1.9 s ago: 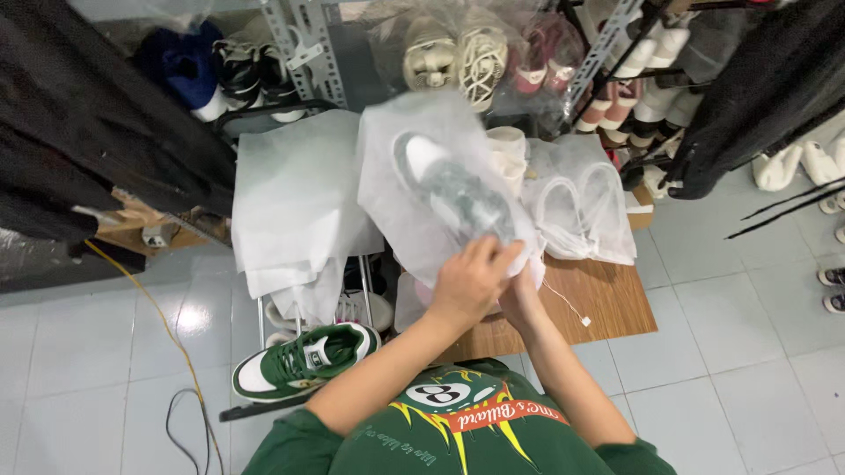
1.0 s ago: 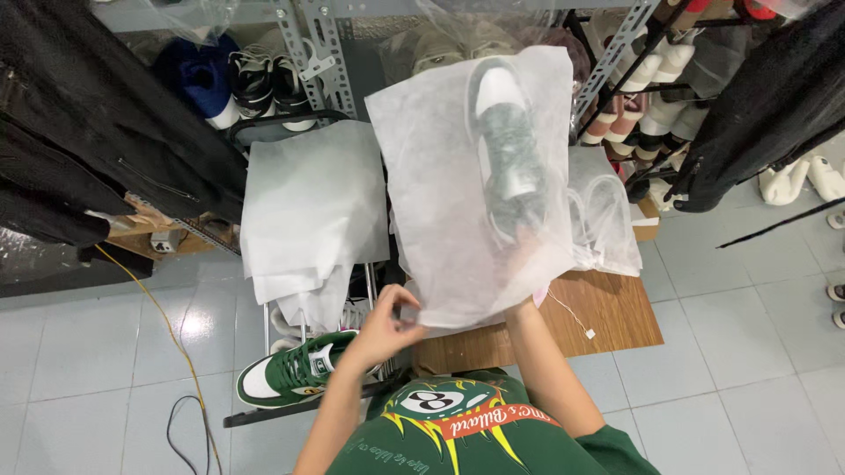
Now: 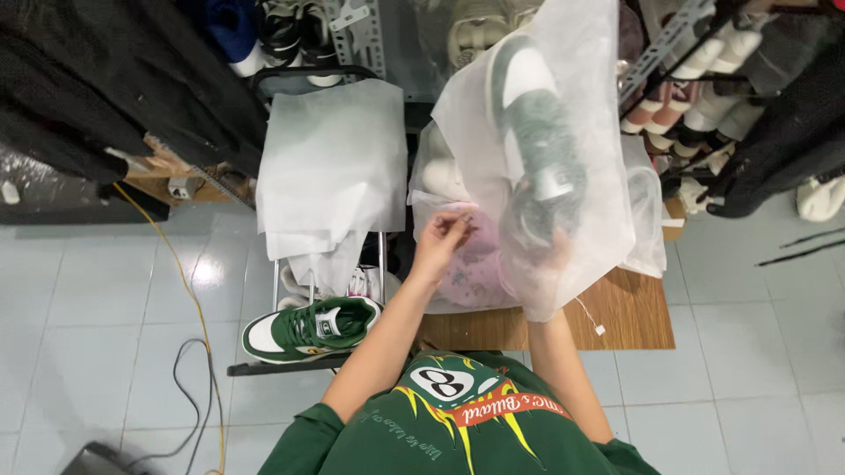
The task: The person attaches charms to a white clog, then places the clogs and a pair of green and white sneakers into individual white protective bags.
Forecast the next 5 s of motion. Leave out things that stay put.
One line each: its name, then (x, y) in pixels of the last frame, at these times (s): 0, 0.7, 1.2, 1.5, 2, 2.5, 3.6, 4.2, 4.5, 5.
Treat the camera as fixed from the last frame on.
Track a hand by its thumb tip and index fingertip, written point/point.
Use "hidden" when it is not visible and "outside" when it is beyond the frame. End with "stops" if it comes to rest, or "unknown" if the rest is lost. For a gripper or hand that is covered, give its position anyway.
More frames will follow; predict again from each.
green and white sneaker: (536, 142) (373, 156) (326, 178) (316, 179) (309, 183) stops
green and white sneaker: (312, 330) (312, 330) (312, 330) (312, 330) (313, 336) (427, 300) (367, 263) (344, 255) (344, 245) (321, 236)
white translucent shoe bag: (539, 158) (373, 183) (330, 201) (325, 197) (321, 195) (320, 205) (320, 187) (298, 199) (303, 198) (307, 211)
left hand: (460, 220)/(457, 212) (316, 227)/(318, 222) (282, 219)/(268, 220) (363, 252)/(324, 233) (332, 254)/(329, 246) (329, 272)/(326, 262) (324, 277)/(321, 246) (342, 280)/(335, 238) (343, 288)/(340, 243) (357, 286)/(350, 241)
right hand: (551, 226)/(532, 208) (446, 222)/(430, 216) (366, 197)/(370, 193) (376, 223)/(376, 218) (378, 317)/(381, 300) (500, 275)/(493, 287) (417, 253)/(407, 270) (396, 256)/(397, 259) (396, 243)/(380, 261) (377, 233)/(371, 243)

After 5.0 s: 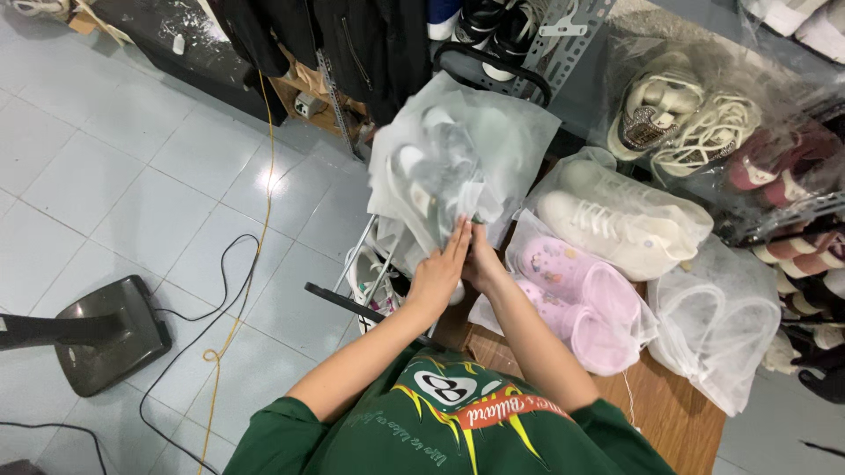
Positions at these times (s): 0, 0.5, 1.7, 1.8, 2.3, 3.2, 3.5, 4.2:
green and white sneaker: (430, 201) (423, 196) (398, 165) (398, 165) (398, 165) (398, 165) (398, 165) (401, 172)
left hand: (439, 261)/(458, 218) (432, 267)/(434, 219) (495, 217)/(500, 198) (504, 218)/(509, 209) (514, 230)/(511, 222) (489, 239)/(487, 236) (470, 236)/(468, 237) (384, 133)/(357, 125)
right hand: (475, 222)/(460, 229) (467, 211)/(460, 213) (503, 230)/(501, 238) (505, 231)/(501, 239) (518, 235)/(511, 238) (605, 213)/(599, 217) (633, 206)/(624, 210) (468, 194)/(463, 203)

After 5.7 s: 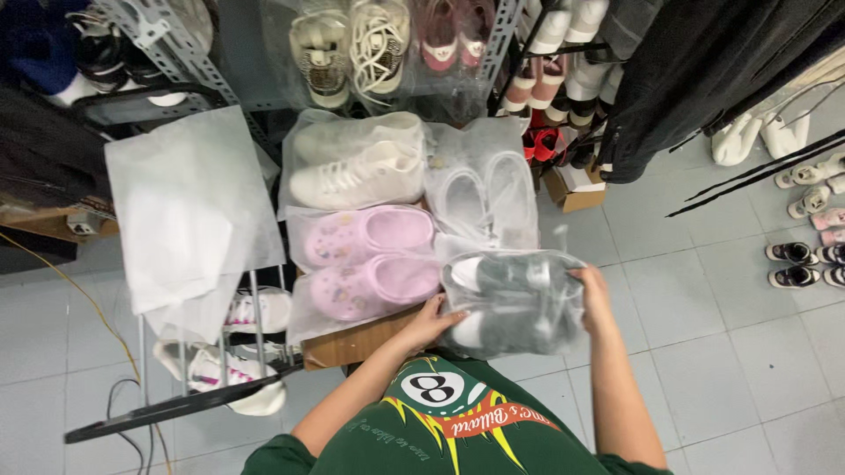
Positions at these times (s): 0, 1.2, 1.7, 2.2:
green and white sneaker: (512, 274) (554, 277) (547, 276) (547, 276)
green and white sneaker: (512, 327) (570, 322) (557, 322) (557, 322)
white translucent shoe bag: (512, 301) (558, 301) (551, 302) (551, 302)
left hand: (464, 315)/(452, 294) (525, 357)/(540, 300) (431, 289)/(410, 256) (404, 285)/(388, 255)
right hand: (576, 269)/(570, 265) (565, 221)/(575, 181) (615, 278)/(607, 266) (659, 275)/(666, 269)

